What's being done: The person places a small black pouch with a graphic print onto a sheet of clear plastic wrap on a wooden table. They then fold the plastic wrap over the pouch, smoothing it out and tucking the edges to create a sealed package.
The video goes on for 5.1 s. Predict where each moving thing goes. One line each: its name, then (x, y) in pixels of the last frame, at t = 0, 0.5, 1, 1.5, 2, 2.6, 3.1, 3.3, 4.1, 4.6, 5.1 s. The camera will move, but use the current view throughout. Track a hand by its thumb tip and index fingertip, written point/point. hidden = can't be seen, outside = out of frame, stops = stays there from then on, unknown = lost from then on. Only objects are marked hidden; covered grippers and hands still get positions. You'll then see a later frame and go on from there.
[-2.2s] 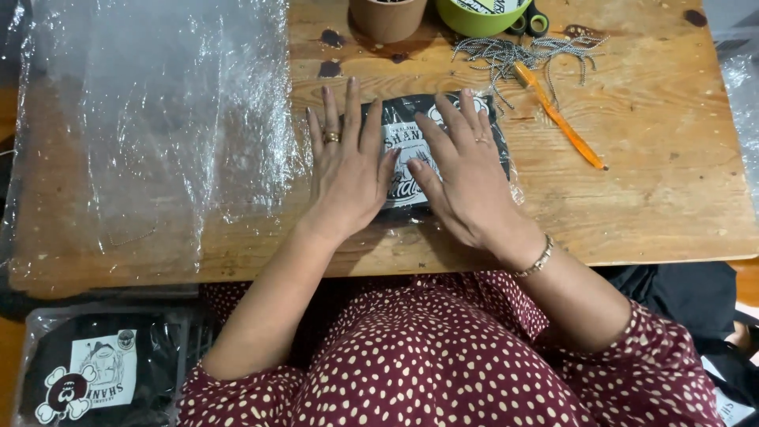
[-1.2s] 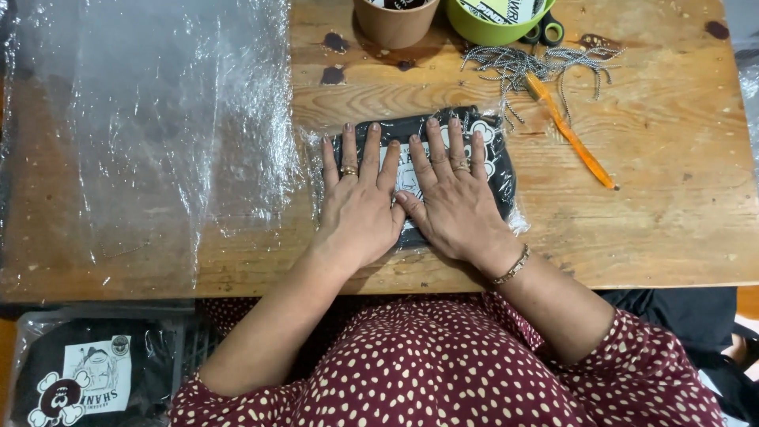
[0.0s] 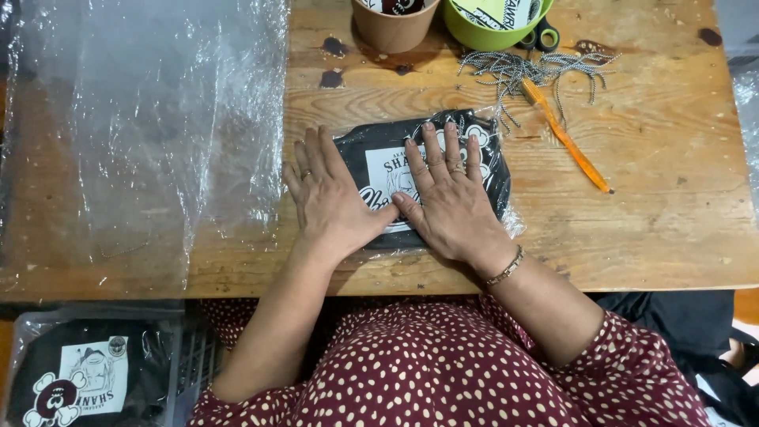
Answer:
left hand: (400, 206)/(323, 130) (397, 198)/(380, 134) (436, 209)/(423, 132) (435, 206)/(424, 131) (438, 205)/(423, 131) (438, 205)/(423, 132) (441, 204)/(422, 132) (439, 205)/(421, 124) (408, 203)/(415, 129) stops
right hand: (389, 197)/(409, 146) (397, 191)/(413, 144) (420, 171)/(440, 125) (418, 170)/(442, 123) (422, 169)/(443, 123) (421, 170)/(443, 122) (421, 169)/(443, 122) (423, 166)/(445, 124) (410, 185)/(414, 138) stops

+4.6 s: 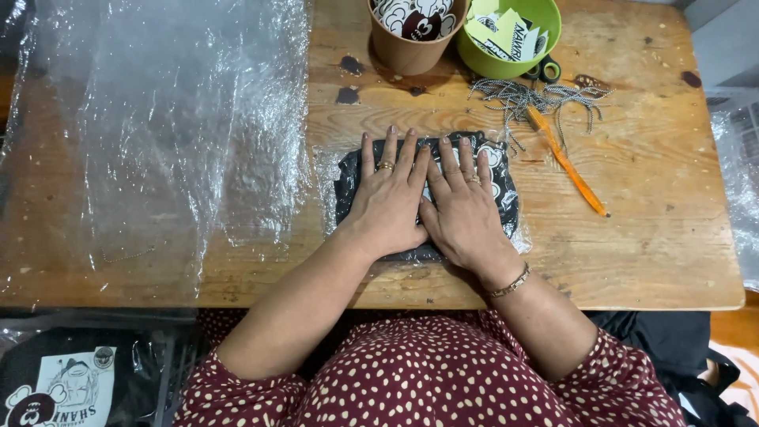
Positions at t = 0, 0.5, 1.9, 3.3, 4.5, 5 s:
left hand: (418, 218)/(425, 149) (418, 219)/(424, 149) (453, 260)/(420, 157) (452, 255)/(423, 159) (432, 234)/(400, 156) (417, 206)/(396, 157)
right hand: (420, 202)/(425, 156) (419, 203)/(423, 156) (442, 212)/(460, 158) (431, 216)/(451, 158) (402, 217)/(418, 157) (404, 212)/(417, 157)

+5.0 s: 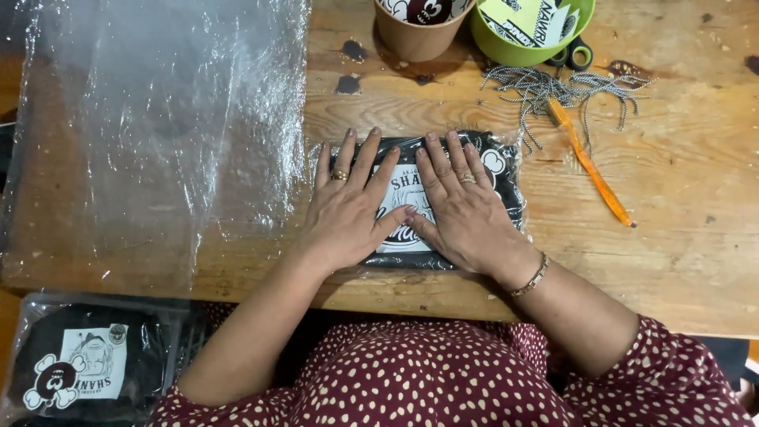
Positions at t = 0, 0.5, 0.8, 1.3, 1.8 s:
plastic-wrapped black pouch with graphic print: (422, 200) (421, 202) (420, 200) (421, 211) (420, 223)
left hand: (413, 210)/(395, 154) (409, 198)/(393, 152) (414, 217)/(387, 166) (400, 205)/(372, 147) (404, 209)/(416, 178)
right hand: (400, 215)/(419, 154) (527, 130)/(513, 121) (491, 150)/(497, 146) (502, 156)/(515, 164) (519, 129)/(508, 123)

